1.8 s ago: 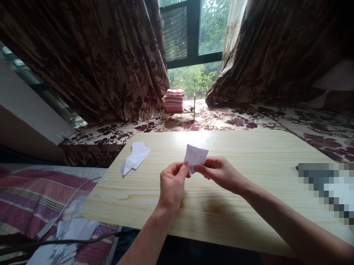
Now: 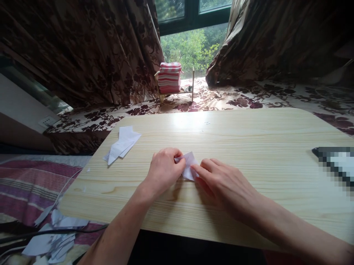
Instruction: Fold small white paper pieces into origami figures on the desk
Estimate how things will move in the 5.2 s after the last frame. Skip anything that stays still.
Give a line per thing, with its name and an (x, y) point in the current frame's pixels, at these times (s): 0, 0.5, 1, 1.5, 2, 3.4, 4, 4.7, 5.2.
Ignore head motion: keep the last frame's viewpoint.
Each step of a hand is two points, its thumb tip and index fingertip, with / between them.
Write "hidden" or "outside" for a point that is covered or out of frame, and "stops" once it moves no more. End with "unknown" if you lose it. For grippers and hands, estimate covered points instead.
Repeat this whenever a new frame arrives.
left hand: (184, 160)/(186, 165) (186, 158)/(190, 165) (185, 160)/(191, 163) (188, 158)/(193, 163) (186, 159)/(190, 163) (184, 160)/(188, 155) (192, 180)/(195, 179) (197, 182)/(195, 169) (196, 183)/(193, 168)
right hand: (202, 175)/(197, 175) (201, 179)/(192, 174) (200, 177)/(198, 177) (200, 177)/(200, 178) (200, 177)/(198, 177) (200, 176)/(202, 179) (195, 156)/(201, 163) (194, 159)/(197, 167) (193, 158)/(202, 167)

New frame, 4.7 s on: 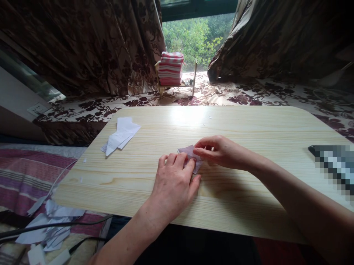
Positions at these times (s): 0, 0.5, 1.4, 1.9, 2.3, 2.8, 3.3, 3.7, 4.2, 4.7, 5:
left hand: (198, 174)/(196, 162) (197, 175)/(194, 161) (196, 174)/(196, 162) (201, 180)/(200, 167) (202, 177)/(202, 163) (202, 178)/(201, 162) (187, 149)/(188, 153) (187, 150)/(190, 156) stops
right hand: (196, 152)/(198, 159) (195, 151)/(204, 159) (195, 152)/(200, 160) (200, 152)/(211, 157) (200, 151)/(209, 157) (195, 149)/(200, 159) (204, 153)/(197, 152) (202, 167)/(197, 169) (206, 169)/(194, 165) (206, 169)/(197, 166) (202, 168)/(201, 168)

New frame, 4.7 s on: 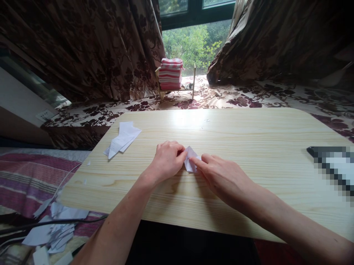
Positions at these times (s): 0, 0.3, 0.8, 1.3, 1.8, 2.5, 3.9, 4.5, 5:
left hand: (185, 152)/(186, 160) (185, 151)/(187, 159) (186, 151)/(187, 158) (186, 152)/(186, 164) (187, 153)/(187, 164) (191, 154)/(191, 158) (191, 153)/(192, 157) (193, 154)/(192, 158) (193, 157)/(191, 162)
right hand: (204, 171)/(195, 168) (200, 170)/(199, 170) (202, 169)/(200, 170) (201, 169)/(200, 169) (201, 167)/(199, 161) (201, 167)/(199, 164) (202, 168)/(200, 164) (200, 168)/(200, 170) (201, 168)/(202, 170)

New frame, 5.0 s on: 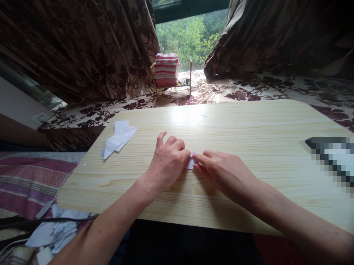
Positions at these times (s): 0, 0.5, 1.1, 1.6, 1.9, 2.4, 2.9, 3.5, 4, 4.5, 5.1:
left hand: (188, 154)/(187, 159) (188, 157)/(188, 160) (186, 158)/(186, 163) (177, 161)/(180, 160) (183, 167)/(185, 167) (188, 180)/(191, 174) (193, 184)/(194, 170) (185, 185)/(188, 174) (186, 186)/(186, 169) (185, 186)/(186, 168) (182, 159)/(183, 159)
right hand: (197, 165)/(199, 167) (197, 164)/(197, 164) (197, 165)/(197, 163) (197, 165)/(197, 166) (197, 164)/(196, 166) (198, 164)/(193, 162) (195, 155)/(196, 153) (188, 156)/(184, 148) (187, 154)/(181, 155) (185, 155)/(181, 159) (187, 155)/(184, 157)

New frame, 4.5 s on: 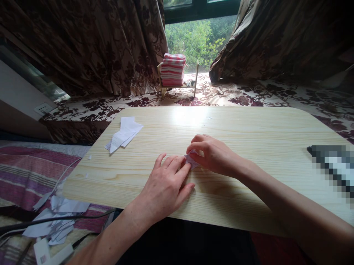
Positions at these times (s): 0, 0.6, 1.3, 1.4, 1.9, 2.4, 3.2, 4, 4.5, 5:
small white folded origami paper: (192, 158) (196, 158) (199, 161) (199, 161) (197, 161) (197, 163) (198, 164) (197, 166) (194, 170) (202, 174)
left hand: (192, 182)/(193, 166) (189, 157)/(190, 157) (192, 159)/(193, 162) (192, 158)/(192, 163) (192, 158)/(191, 165) (193, 161)/(193, 162) (195, 159)/(197, 159) (188, 174)/(193, 167) (189, 170)/(188, 164) (192, 171)/(197, 179)
right hand: (191, 154)/(188, 157) (194, 154)/(190, 155) (202, 158)/(202, 157) (205, 161)/(206, 157) (203, 160)/(203, 160) (205, 163)/(206, 167) (204, 162)/(202, 167) (214, 168)/(203, 166) (199, 163)/(200, 165) (210, 168)/(209, 169)

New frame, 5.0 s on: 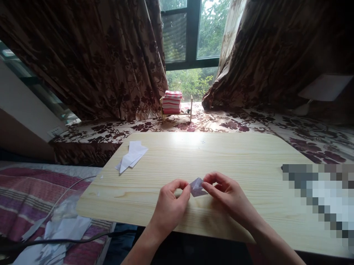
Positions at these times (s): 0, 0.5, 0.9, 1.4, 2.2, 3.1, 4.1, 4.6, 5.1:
small white folded origami paper: (197, 188) (204, 193) (206, 196) (206, 196) (203, 186) (203, 190) (197, 194) (198, 214) (190, 196)
left hand: (190, 186)/(194, 192) (199, 185)/(202, 191) (203, 189)/(211, 190) (203, 189)/(208, 190) (198, 186)/(200, 191) (198, 185)/(202, 192) (189, 184)/(192, 199) (190, 201)/(192, 223) (184, 185)/(186, 204)
right hand: (203, 183)/(203, 184) (209, 188)/(205, 190) (208, 188)/(208, 194) (207, 188)/(206, 193) (209, 180)/(205, 189) (204, 181)/(202, 189) (212, 184)/(206, 210) (205, 210)/(211, 232) (198, 192)/(204, 211)

